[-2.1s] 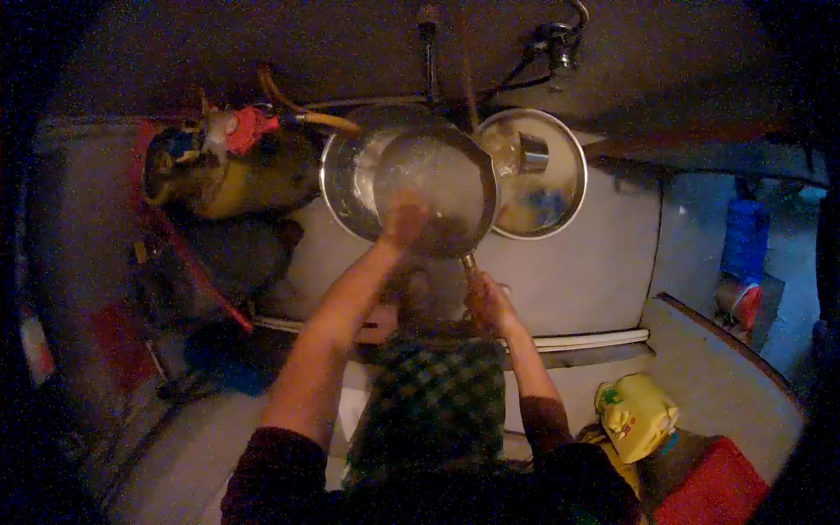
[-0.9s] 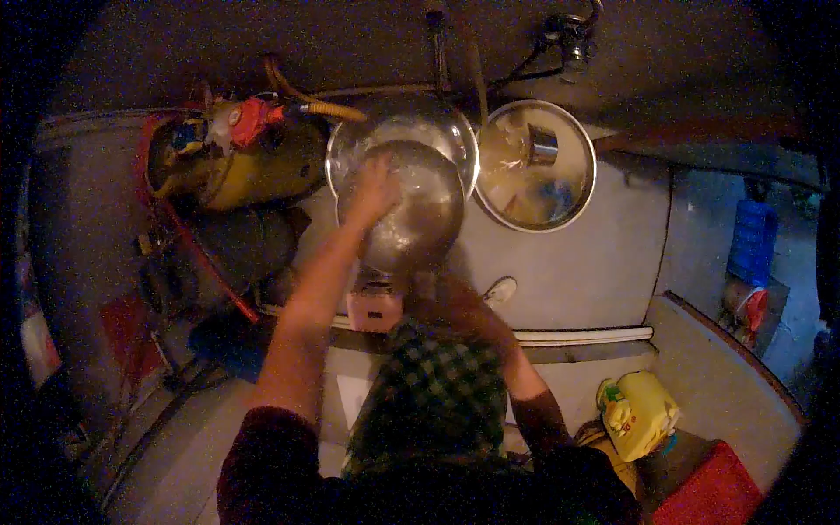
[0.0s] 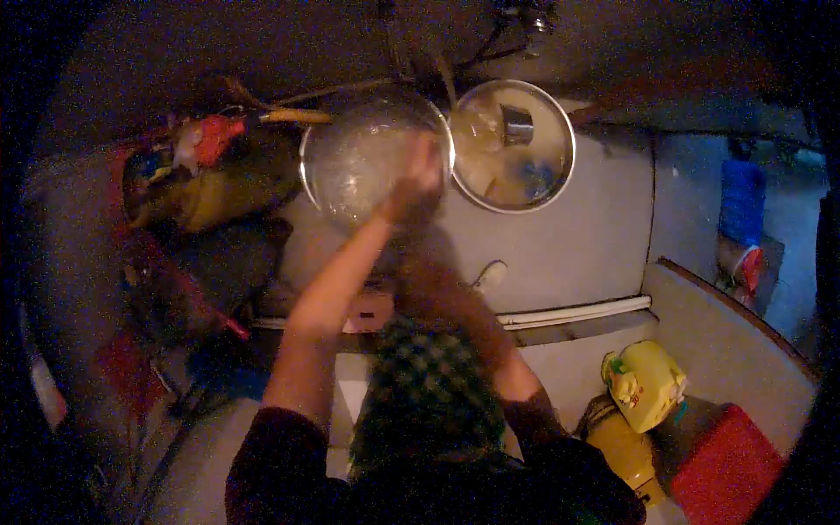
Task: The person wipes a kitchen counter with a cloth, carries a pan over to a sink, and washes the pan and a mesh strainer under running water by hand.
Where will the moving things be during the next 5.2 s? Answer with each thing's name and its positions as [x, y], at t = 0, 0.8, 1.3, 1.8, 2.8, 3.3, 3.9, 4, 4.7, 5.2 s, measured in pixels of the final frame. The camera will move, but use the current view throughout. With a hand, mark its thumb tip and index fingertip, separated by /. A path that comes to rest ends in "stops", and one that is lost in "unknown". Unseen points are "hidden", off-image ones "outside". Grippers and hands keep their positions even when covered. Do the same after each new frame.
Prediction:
metal saucepan with wooden handle: [377, 157] [339, 141] [679, 303] [733, 344] [797, 285] [803, 253] [809, 181] [799, 149] hidden hidden
left hand: [433, 165]/[433, 153] [368, 176]/[367, 176] [447, 189]/[433, 181] [642, 226]/[629, 216] unknown
right hand: [424, 300]/[423, 283] [443, 266]/[451, 245] [647, 391]/[663, 374] [703, 371]/[701, 363] [794, 289]/[791, 284] [801, 251]/[799, 251] [810, 193]/[810, 196] [800, 172]/[801, 176] unknown

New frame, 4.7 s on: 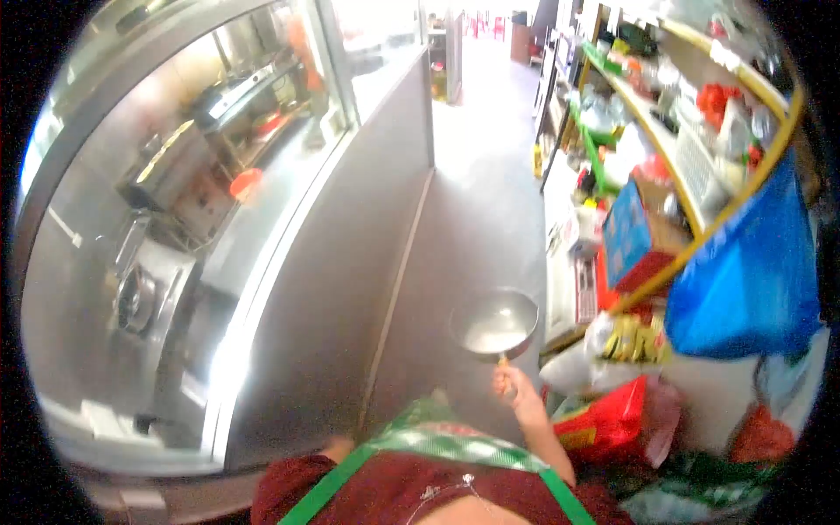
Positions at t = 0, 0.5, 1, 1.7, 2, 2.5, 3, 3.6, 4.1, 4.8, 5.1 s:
metal saucepan with wooden handle: [495, 323] [522, 206] [502, 106] [507, 69] [481, 48] [456, 40] [402, 41] [351, 48] [312, 56] [257, 89] [236, 108]
left hand: [381, 376]/[384, 377] [445, 265]/[439, 269] [461, 180]/[458, 185] [439, 115]/[436, 120] [450, 122]/[449, 126] [433, 63]/[433, 66] [430, 92]/[431, 96] [370, 77]/[371, 80] [360, 91]/[360, 93] [293, 109]/[295, 111] [272, 120]/[275, 122]
right hand: [497, 370]/[503, 374] [529, 237]/[533, 239] [513, 126]/[515, 127] [513, 80]/[516, 79] [491, 59]/[493, 58] [465, 48]/[467, 47] [416, 41]/[417, 41] [364, 45]/[366, 44] [326, 51]/[328, 51] [271, 78]/[272, 78] [248, 96]/[249, 94]

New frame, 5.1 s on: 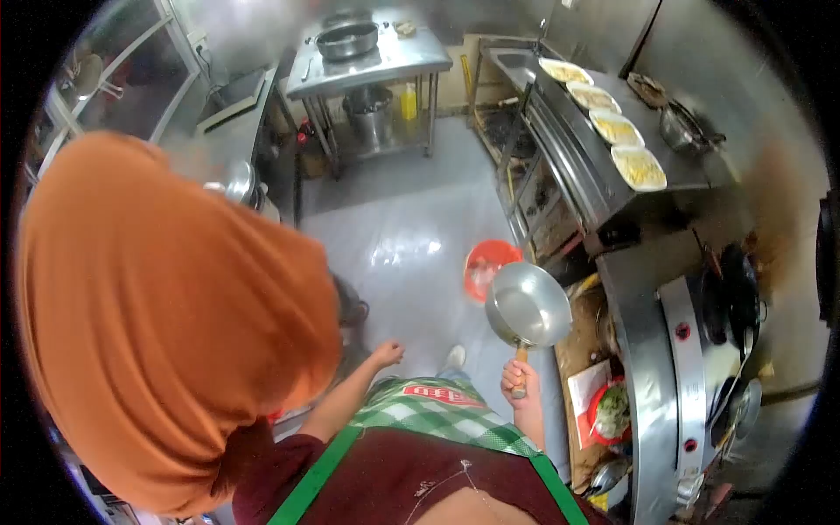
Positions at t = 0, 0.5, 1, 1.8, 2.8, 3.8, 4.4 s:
metal saucepan with wooden handle: [528, 306] [458, 101] [468, 38] [525, 16] [548, 29] [531, 35] [531, 35]
dark steel wool scrubber: hidden hidden [502, 25] hidden [538, 65] [535, 29] [535, 29]
left hand: [403, 349]/[402, 353] [372, 234]/[375, 240] [413, 76]/[415, 80] [515, 28]/[515, 28] [535, 85]/[535, 84] [536, 60]/[536, 63] [537, 69]/[536, 69]
right hand: [517, 362]/[521, 368] [467, 153]/[468, 154] [468, 79]/[468, 79] [512, 43]/[513, 45] [527, 53]/[530, 55] [517, 63]/[518, 68] [528, 46]/[530, 46]

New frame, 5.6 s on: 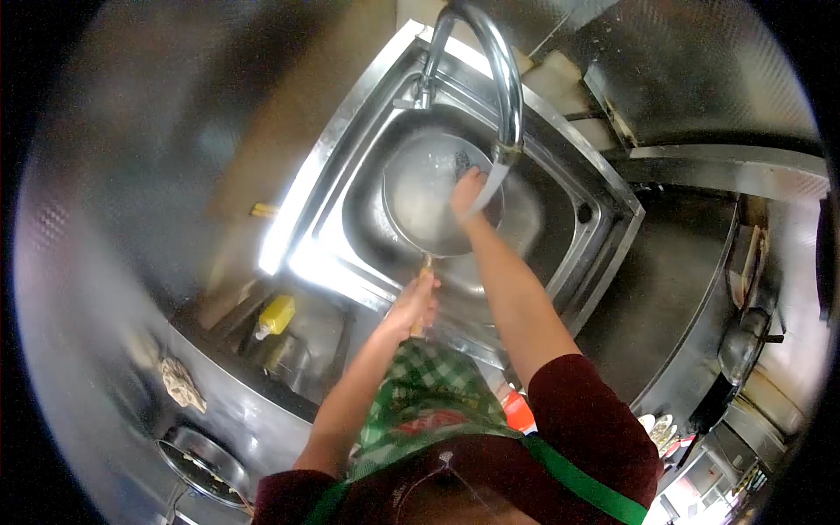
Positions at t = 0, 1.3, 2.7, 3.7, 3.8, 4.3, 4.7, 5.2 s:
metal saucepan with wooden handle: [440, 194] [453, 169] [470, 187] [488, 221] [489, 225] [493, 218] [508, 226] [587, 318]
dark steel wool scrubber: [466, 168] [401, 198] [450, 174] [472, 231] [509, 226] hidden hidden hidden
chrome faucet lever: [407, 104] [407, 104] [407, 104] [407, 104] [407, 104] [407, 104] [423, 100] [445, 95]
left hand: [431, 276]/[436, 285] [402, 250]/[402, 268] [393, 246]/[395, 269] [455, 287]/[461, 297] [468, 295]/[468, 302] [484, 165]/[483, 158] [427, 117]/[410, 90] [438, 235]/[436, 235]
right hand: [456, 183]/[473, 168] [410, 205]/[400, 192] [447, 160]/[443, 154] [474, 236]/[472, 231] [501, 229]/[502, 223] [517, 270]/[527, 266] [484, 297]/[486, 297] [494, 348]/[503, 329]

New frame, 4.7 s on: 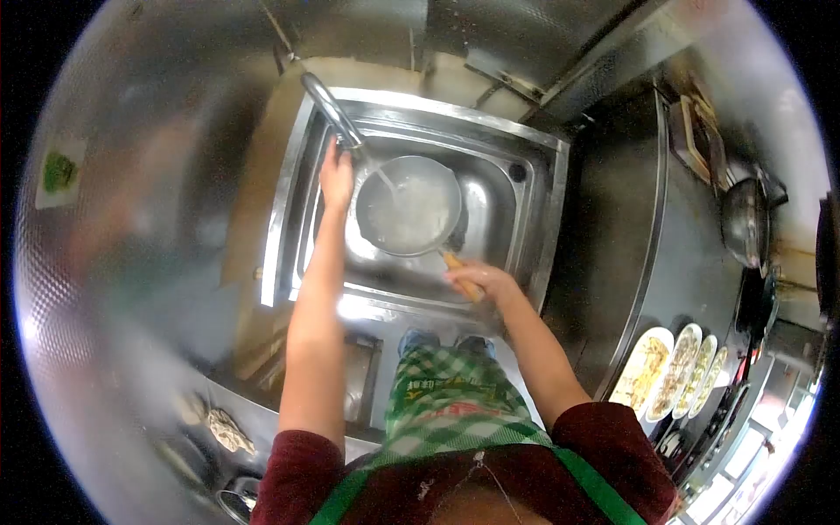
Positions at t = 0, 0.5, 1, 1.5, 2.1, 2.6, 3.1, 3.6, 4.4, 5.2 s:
metal saucepan with wooden handle: [408, 206] [426, 216] [501, 357] [545, 484] outside [599, 522] [665, 490] [630, 478] [557, 501] [650, 475]
left hand: [345, 156]/[328, 141] [405, 246]/[406, 247] [433, 272]/[431, 269] [471, 320]/[466, 314] [552, 388]/[549, 382] [568, 449]/[565, 444] [593, 456]/[588, 453] [568, 418]/[564, 414] [540, 454]/[532, 452] [658, 463]/[657, 459]
right hand: [450, 279]/[454, 280] [462, 316]/[467, 298] [518, 398]/[525, 384] [546, 461]/[560, 456] outside outside/[581, 524] [615, 508]/[619, 510] [591, 503]/[596, 501] [534, 515]/[535, 512] [637, 484]/[635, 483]

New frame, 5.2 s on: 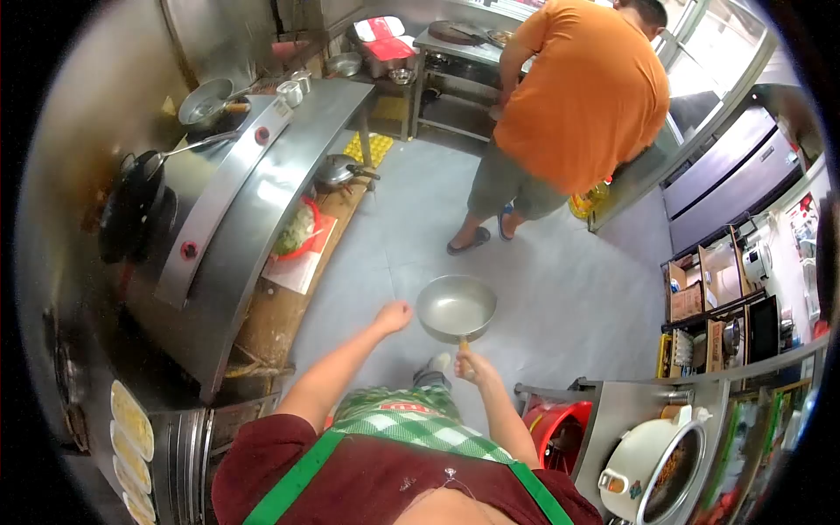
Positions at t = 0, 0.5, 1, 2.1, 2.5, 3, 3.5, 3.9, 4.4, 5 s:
metal saucepan with wooden handle: [455, 308] [420, 192] [415, 132] [391, 75] [351, 80] [304, 117] hidden hidden hidden hidden
left hand: [410, 312]/[404, 312] [439, 215]/[438, 230] [421, 142]/[419, 145] [407, 80]/[409, 81] [366, 83]/[367, 84] [315, 120]/[318, 119] [371, 122]/[368, 126] [364, 74]/[362, 78] [299, 97]/[289, 103] [271, 78]/[262, 83]
right hand: [457, 354]/[457, 355] [423, 218]/[419, 228] [442, 149]/[436, 157] [484, 125]/[484, 131] [475, 124]/[475, 130] [478, 129]/[481, 134] [465, 116]/[468, 121] [459, 95]/[461, 100] [434, 90]/[434, 94] [433, 88]/[435, 94]

